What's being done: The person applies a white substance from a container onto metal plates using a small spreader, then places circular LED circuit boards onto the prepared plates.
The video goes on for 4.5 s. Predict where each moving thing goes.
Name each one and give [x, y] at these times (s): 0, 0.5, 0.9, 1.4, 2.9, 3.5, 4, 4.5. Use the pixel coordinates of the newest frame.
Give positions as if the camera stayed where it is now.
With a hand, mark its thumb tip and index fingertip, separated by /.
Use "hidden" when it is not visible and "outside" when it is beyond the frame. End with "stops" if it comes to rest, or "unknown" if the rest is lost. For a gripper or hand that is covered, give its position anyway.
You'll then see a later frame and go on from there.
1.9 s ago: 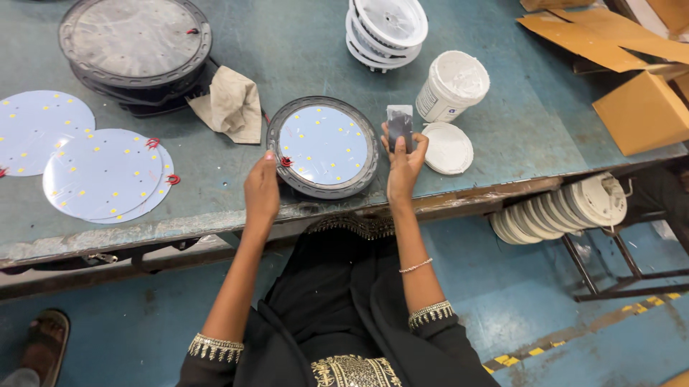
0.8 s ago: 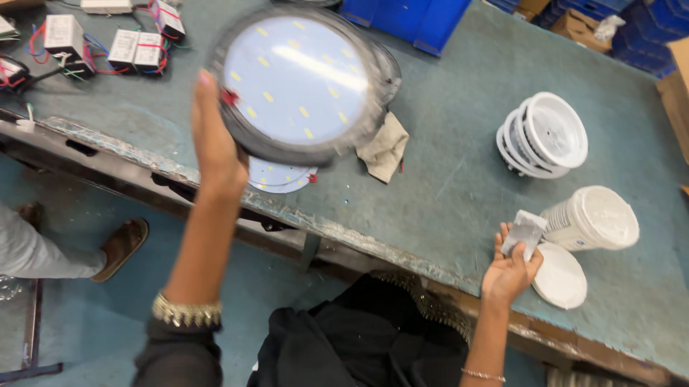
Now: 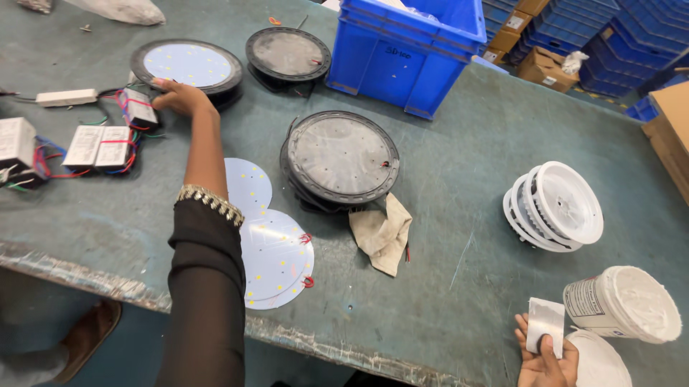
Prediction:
small flat metal spreader: [545, 327] [541, 318] [542, 317] [549, 315] [475, 333] [484, 293] [470, 276] [516, 263]
black round housing with bare metal plate: [342, 156] [342, 156] [352, 159] [481, 215] [481, 320] [472, 324] [471, 323] [492, 325]
left hand: [145, 73]/[152, 89] [285, 100]/[284, 119] [310, 98]/[301, 112] [436, 130]/[420, 138] [409, 275]/[400, 270] [407, 275]/[400, 271] [408, 277]/[400, 274] [415, 275]/[407, 270]
right hand: [550, 336]/[549, 332] [546, 330]/[552, 326] [547, 329]/[551, 326] [555, 326]/[559, 324] [494, 364]/[476, 337] [479, 311]/[483, 276] [474, 300]/[470, 261] [516, 278]/[516, 254]

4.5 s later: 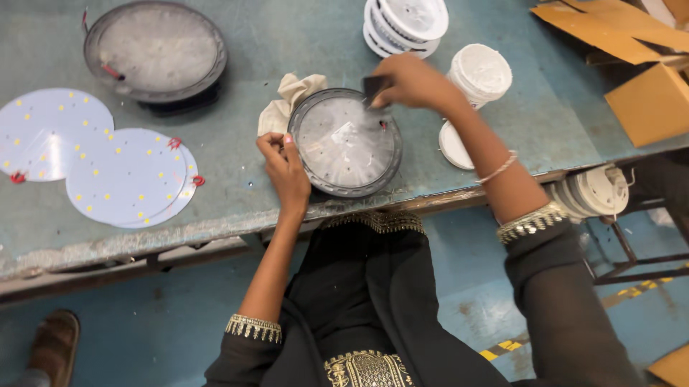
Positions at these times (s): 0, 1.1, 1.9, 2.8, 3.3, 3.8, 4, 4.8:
small flat metal spreader: [376, 92] [476, 77] [490, 64] [493, 58] [376, 111] [352, 150] [371, 112] [343, 127]
right hand: [379, 106]/[374, 84] [477, 82]/[474, 64] [490, 68]/[497, 49] [497, 57]/[513, 45] [386, 121]/[374, 101] [372, 157]/[352, 148] [370, 113]/[359, 105] [352, 121]/[332, 115]

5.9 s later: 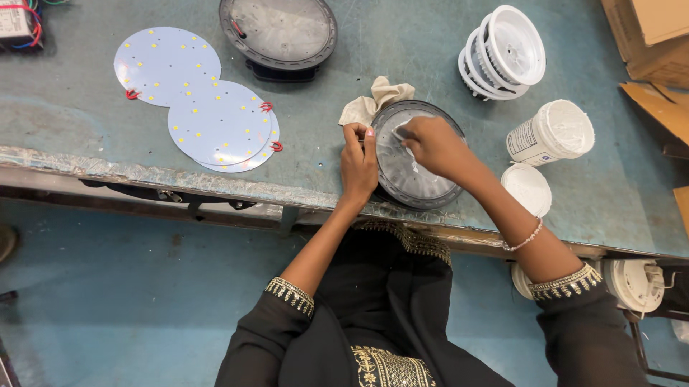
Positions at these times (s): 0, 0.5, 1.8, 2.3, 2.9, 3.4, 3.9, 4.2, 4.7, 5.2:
small flat metal spreader: [402, 134] [428, 179] [435, 149] [441, 137] [434, 138] [463, 150] [435, 178] [449, 141] [591, 116] [594, 115]
black round housing with bare metal plate: [419, 154] [419, 154] [417, 152] [439, 164] [439, 164] [436, 163] [430, 160] stops
left hand: [370, 129]/[365, 132] [369, 131]/[365, 133] [373, 123]/[374, 129] [408, 161]/[392, 159] [407, 107]/[393, 119] [413, 112]/[402, 122] [386, 130]/[379, 143] stops
right hand: [406, 144]/[402, 136] [448, 189]/[418, 181] [438, 165]/[427, 154] [454, 138]/[442, 128] [447, 140]/[433, 130] [477, 156]/[467, 142] [448, 184]/[436, 167] [453, 152]/[444, 136] [597, 119]/[600, 106] [591, 119]/[606, 98]

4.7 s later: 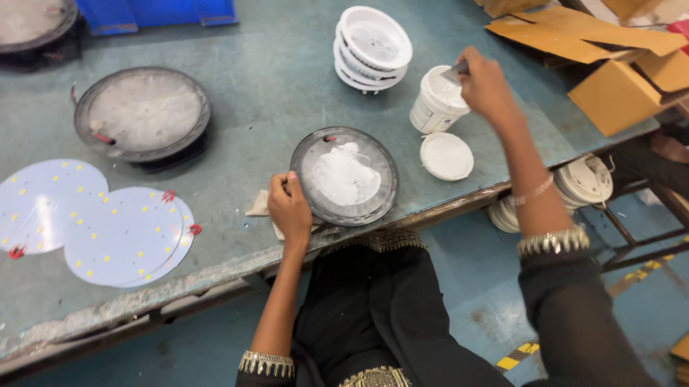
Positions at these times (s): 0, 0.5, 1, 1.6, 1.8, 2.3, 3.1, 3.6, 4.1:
small flat metal spreader: [455, 73] [464, 66] [446, 92] [458, 76] [456, 80] [361, 171] [364, 187] [367, 173] [364, 185]
right hand: [461, 74]/[457, 62] [464, 71]/[466, 48] [445, 89]/[451, 70] [454, 76]/[465, 69] [447, 80]/[456, 70] [365, 186]/[357, 170] [377, 186]/[361, 182] [374, 179]/[363, 172] [362, 192]/[365, 188]

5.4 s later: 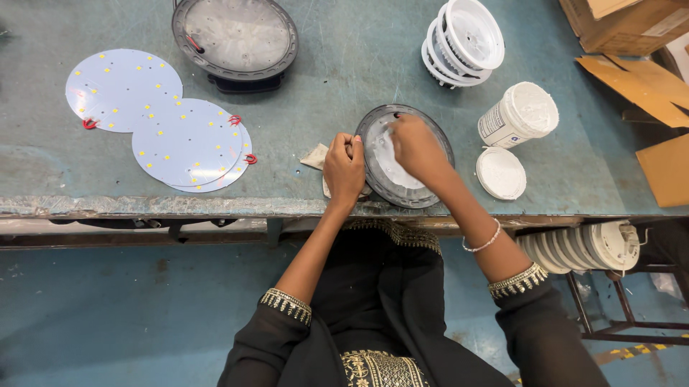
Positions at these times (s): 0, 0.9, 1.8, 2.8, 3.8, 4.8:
small flat metal spreader: [395, 120] [407, 188] [438, 159] [404, 183] [431, 132] [412, 160]
right hand: [394, 135]/[389, 131] [424, 192]/[400, 180] [445, 168]/[435, 157] [419, 190]/[399, 181] [436, 137]/[424, 126] [419, 169]/[407, 160]

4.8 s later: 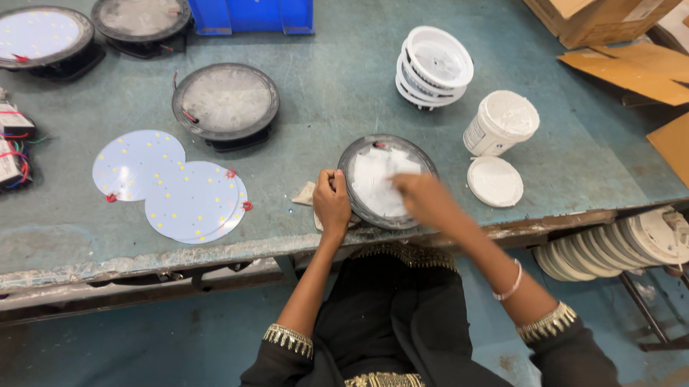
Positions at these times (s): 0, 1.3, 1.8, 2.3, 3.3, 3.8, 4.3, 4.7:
small flat metal spreader: [395, 184] [407, 153] [430, 157] [532, 138] [498, 118] [524, 92] [535, 81] [502, 128]
black round housing with bare metal plate: [388, 181] [380, 184] [404, 155] stops
circular LED board with red wire: [192, 200] [181, 200] [364, 184] [395, 178] [372, 179] [442, 162] [460, 157] [458, 153]
left hand: [338, 171]/[338, 179] [232, 186]/[156, 165] [309, 177]/[356, 151] [334, 167]/[379, 148] [312, 176]/[346, 157] [391, 148]/[427, 137] [414, 142]/[449, 132] [413, 141]/[445, 130]
right hand: [404, 191]/[390, 184] [409, 158]/[405, 145] [448, 168]/[432, 153] [546, 145]/[538, 135] [502, 118]/[492, 116] [531, 89]/[522, 87] [547, 77]/[539, 75] [508, 129]/[504, 120]

